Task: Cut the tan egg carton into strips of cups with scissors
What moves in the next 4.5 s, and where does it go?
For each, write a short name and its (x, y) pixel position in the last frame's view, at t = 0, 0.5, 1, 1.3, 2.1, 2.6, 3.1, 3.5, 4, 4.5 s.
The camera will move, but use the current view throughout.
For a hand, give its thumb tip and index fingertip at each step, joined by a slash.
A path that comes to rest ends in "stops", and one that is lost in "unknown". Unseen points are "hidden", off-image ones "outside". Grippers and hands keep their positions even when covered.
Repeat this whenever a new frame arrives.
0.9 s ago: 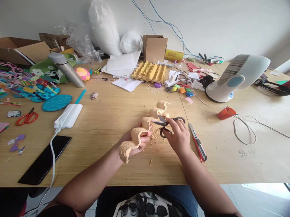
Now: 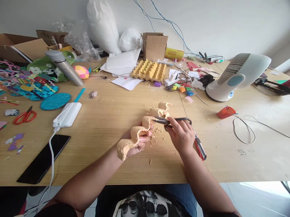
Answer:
tan egg carton strip: (144, 127) (144, 125) (144, 124) (144, 124) (147, 120) (145, 116) (145, 114) (145, 114) (148, 120) (153, 129)
black-handled scissors: (169, 122) (168, 122) (168, 122) (169, 120) (162, 133) (161, 131) (161, 131) (162, 130) (170, 128) (167, 128)
left hand: (147, 126)/(150, 127) (146, 125)/(149, 125) (145, 124)/(147, 123) (143, 120)/(147, 123) (144, 122)/(148, 118) (144, 124)/(145, 115) (145, 125)/(144, 113) (146, 126)/(145, 114) (147, 127)/(148, 118) (150, 131)/(153, 124)
right hand: (168, 124)/(166, 117) (169, 124)/(166, 118) (169, 123)/(166, 118) (167, 125)/(165, 117) (155, 134)/(155, 131) (156, 134)/(156, 124) (158, 133)/(157, 126) (159, 132)/(158, 127) (161, 127)/(162, 123) (160, 128)/(161, 119)

